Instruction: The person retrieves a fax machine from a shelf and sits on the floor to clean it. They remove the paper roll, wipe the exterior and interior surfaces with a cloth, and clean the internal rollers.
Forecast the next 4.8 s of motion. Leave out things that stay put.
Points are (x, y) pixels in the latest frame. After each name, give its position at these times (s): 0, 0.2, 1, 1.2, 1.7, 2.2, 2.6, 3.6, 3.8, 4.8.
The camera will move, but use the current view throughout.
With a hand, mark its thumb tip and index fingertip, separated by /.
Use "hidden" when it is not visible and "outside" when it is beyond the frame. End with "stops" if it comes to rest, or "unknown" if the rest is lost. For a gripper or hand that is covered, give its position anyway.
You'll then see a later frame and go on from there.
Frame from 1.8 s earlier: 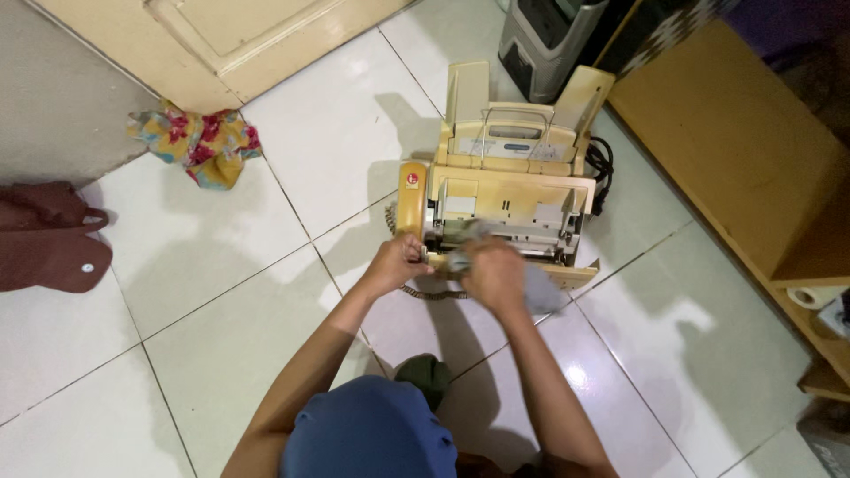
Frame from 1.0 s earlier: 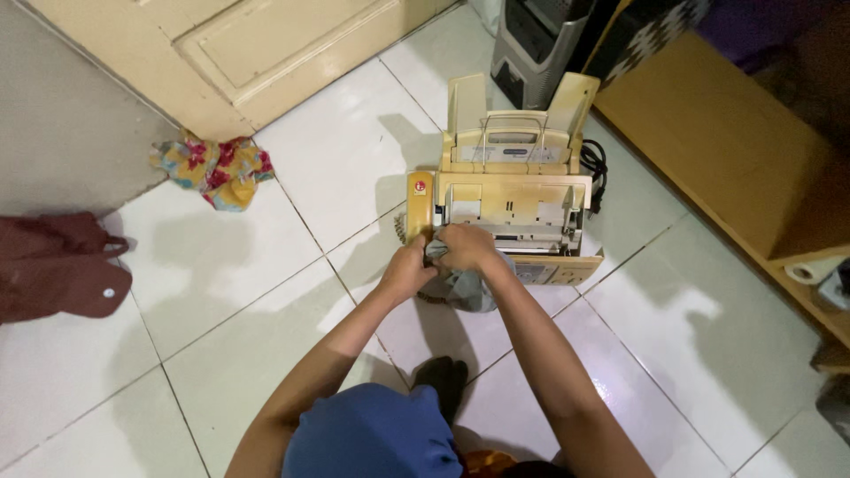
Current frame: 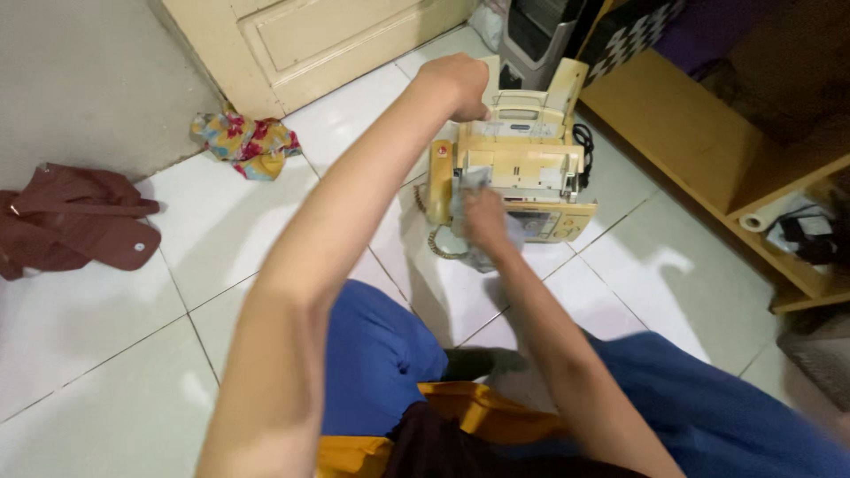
grey cleaning cloth: (467, 212) (467, 213) (573, 214) (581, 218) (577, 229) (574, 233) (563, 224) (563, 216) (542, 218) (582, 236)
left hand: (484, 119)/(468, 97) (500, 133)/(483, 112) (505, 214)/(510, 206) (508, 210)/(510, 206) (510, 209)/(511, 206) (510, 211)/(510, 209) (510, 211)/(511, 209) (508, 210)/(514, 207) (505, 212)/(508, 212) (504, 206)/(510, 205)
right hand: (472, 214)/(468, 197) (473, 210)/(463, 194) (565, 236)/(566, 204) (577, 239)/(588, 212) (582, 235)/(584, 229) (580, 239)/(581, 230) (580, 228)/(569, 228) (524, 226)/(533, 199) (523, 233)/(524, 204) (551, 247)/(591, 225)

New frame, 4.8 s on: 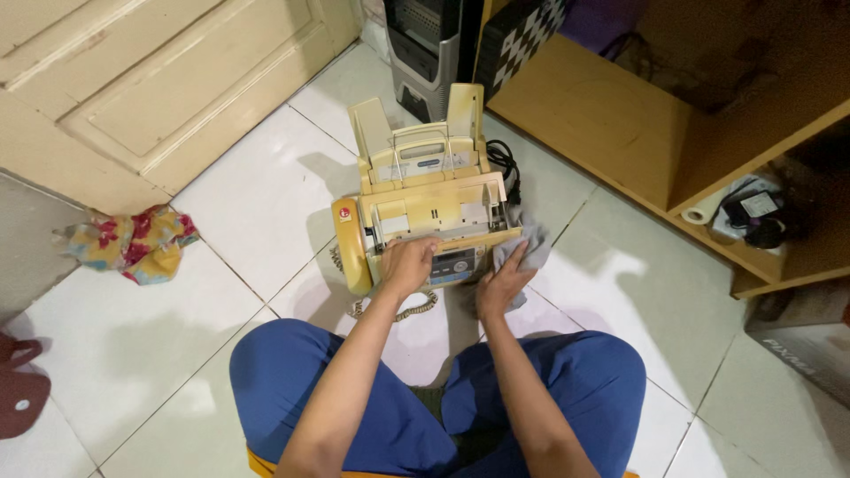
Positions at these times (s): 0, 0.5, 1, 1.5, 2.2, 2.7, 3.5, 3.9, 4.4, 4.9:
grey cleaning cloth: (523, 255) (479, 248) (479, 244) (478, 242) (538, 284) (394, 284) (402, 288) (402, 288) (406, 286) (402, 281)
left hand: (431, 246)/(438, 243) (403, 259)/(408, 244) (374, 246)/(396, 234) (376, 245)/(392, 234) (382, 241)/(389, 228) (382, 235)/(390, 230) (380, 236)/(386, 231) (381, 237)/(386, 231) (380, 237)/(383, 232) (361, 217)/(372, 227)
right hand: (495, 271)/(529, 244) (445, 292)/(440, 252) (449, 261)/(446, 231) (471, 237)/(473, 225) (561, 264)/(566, 253) (394, 281)/(380, 246) (379, 287)/(370, 264) (374, 301)/(365, 281) (371, 296)/(364, 273) (363, 283)/(352, 256)

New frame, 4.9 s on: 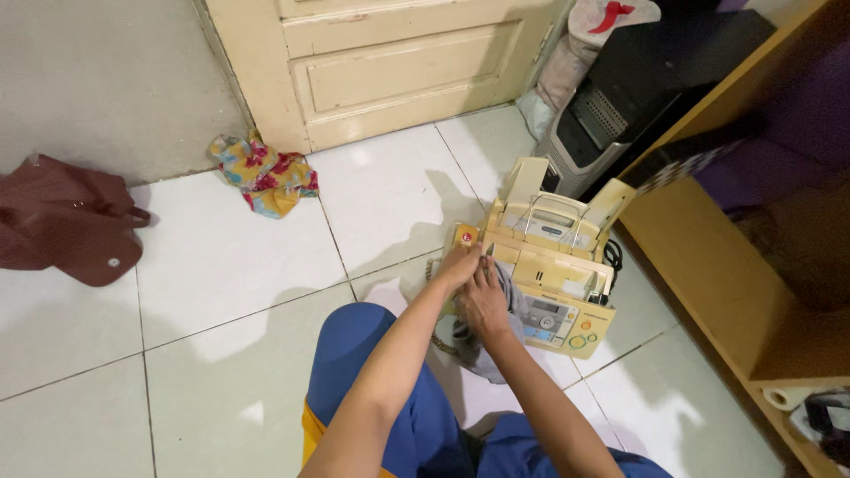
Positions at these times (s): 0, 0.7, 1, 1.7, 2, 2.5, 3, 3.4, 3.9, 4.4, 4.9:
yellowed fax machine: (534, 275) (537, 270) (536, 266) (540, 264) stops
grey cleaning cloth: (497, 311) (502, 314) (501, 327) (495, 327) (497, 333) (537, 302) (555, 327) (528, 324) (509, 312) (488, 292) (484, 294)
left hand: (478, 240)/(478, 253) (479, 240)/(482, 256) (485, 263)/(485, 257) (493, 251)/(488, 264) (496, 263)/(492, 266) (480, 276)/(494, 265) (488, 285)/(496, 273) (483, 290)/(492, 284) (479, 280)/(486, 270) (477, 265)/(468, 220) (470, 271)/(468, 223)
right hand: (460, 297)/(461, 270) (462, 322)/(460, 300) (461, 340)/(459, 321) (482, 301)/(474, 272) (503, 338)/(493, 309) (510, 299)/(516, 266) (572, 291)/(586, 283) (524, 282)/(539, 281) (545, 256)/(548, 250) (505, 249)/(504, 237) (501, 241)/(502, 240)

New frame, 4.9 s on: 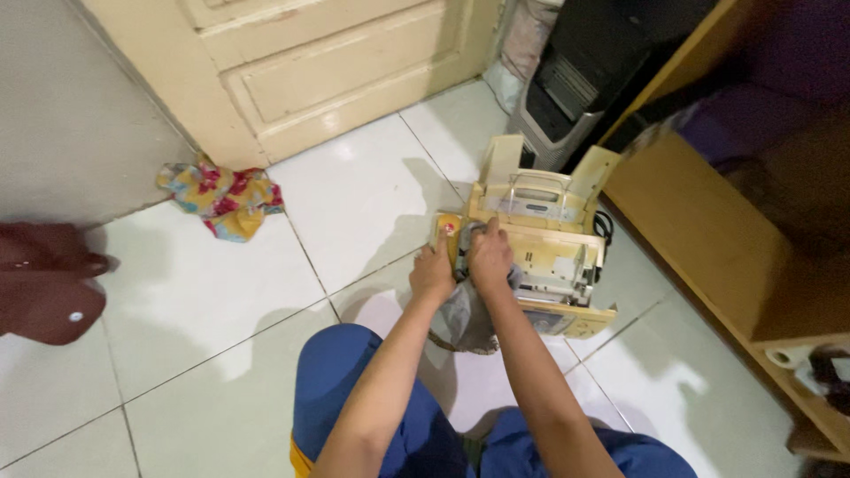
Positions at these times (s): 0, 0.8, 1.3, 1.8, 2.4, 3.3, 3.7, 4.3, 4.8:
grey cleaning cloth: (465, 300) (522, 297) (493, 294) (494, 290) (517, 300) (510, 298) (559, 294) (543, 265) (569, 287)
left hand: (448, 278)/(441, 227) (494, 287)/(476, 296) (470, 260)/(466, 227) (479, 280)/(478, 228) (469, 287)/(472, 225) (464, 286)/(471, 225) (466, 283)/(470, 226) (493, 271)/(480, 231) (536, 283)/(531, 242)
right hand: (478, 243)/(479, 241) (554, 249)/(546, 237) (522, 245)/(522, 235) (512, 259)/(504, 245) (519, 274)/(505, 272) (495, 281)/(487, 277) (559, 282)/(539, 275) (549, 255)/(545, 237) (605, 271)/(599, 259)

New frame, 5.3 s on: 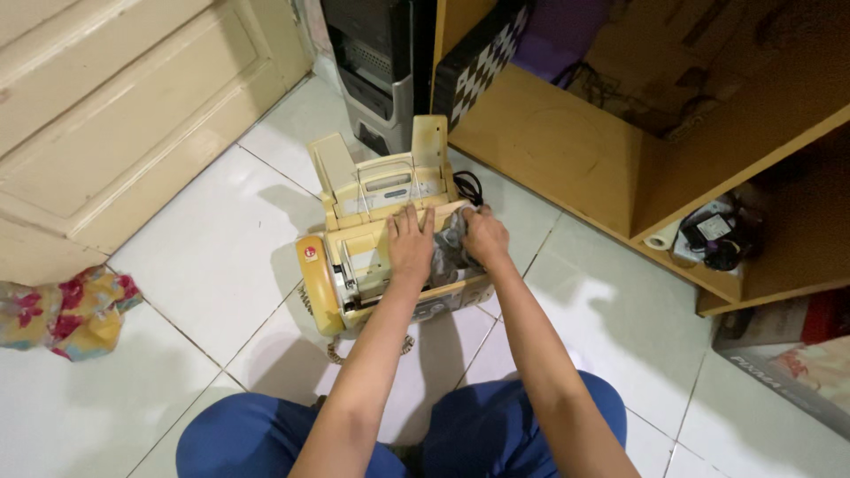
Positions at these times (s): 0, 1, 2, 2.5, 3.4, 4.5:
yellowed fax machine: (393, 247) (398, 256) (393, 258) (392, 261) stops
grey cleaning cloth: (454, 250) (455, 269) (453, 280) stops
left hand: (422, 242)/(429, 204) (413, 272)/(435, 228) (418, 284)/(434, 231) (419, 290)/(433, 232) stops
right hand: (467, 235)/(465, 218) (463, 234)/(462, 218) (470, 249)/(474, 255) (469, 233)/(471, 235) (477, 279)/(466, 281) (469, 269)/(475, 267)

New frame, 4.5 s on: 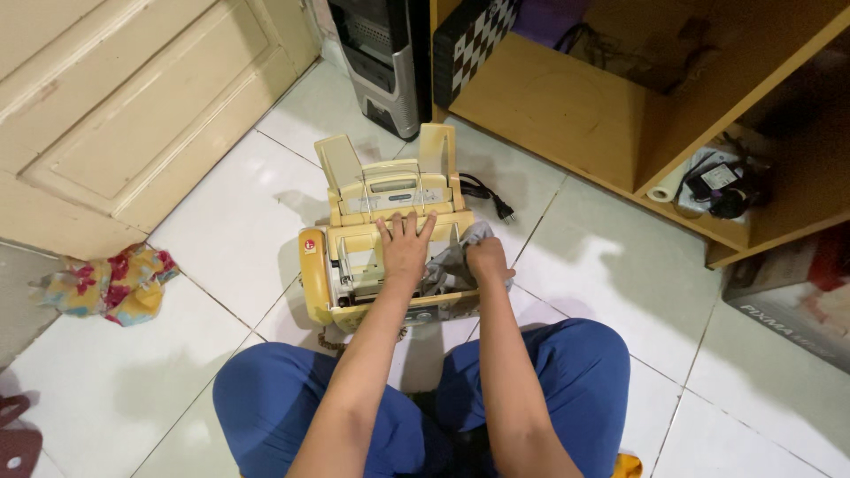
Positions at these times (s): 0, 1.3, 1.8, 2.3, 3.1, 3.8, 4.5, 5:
grey cleaning cloth: (457, 263) (458, 265) (411, 225) (426, 274) (563, 192) (550, 255) stops
left hand: (423, 271)/(432, 212) (424, 275)/(430, 218) (368, 289)/(355, 288) (339, 283)/(339, 279) (311, 261)/(314, 257) (326, 260)/(327, 258) (331, 256)/(324, 257) (331, 235)/(317, 218)
right hand: (472, 247)/(479, 244) (468, 260)/(480, 255) (432, 235)/(432, 230) (367, 280)/(370, 279) (579, 206)/(575, 198) (465, 262)/(473, 260) (458, 250)/(470, 253) (445, 209)/(466, 212)

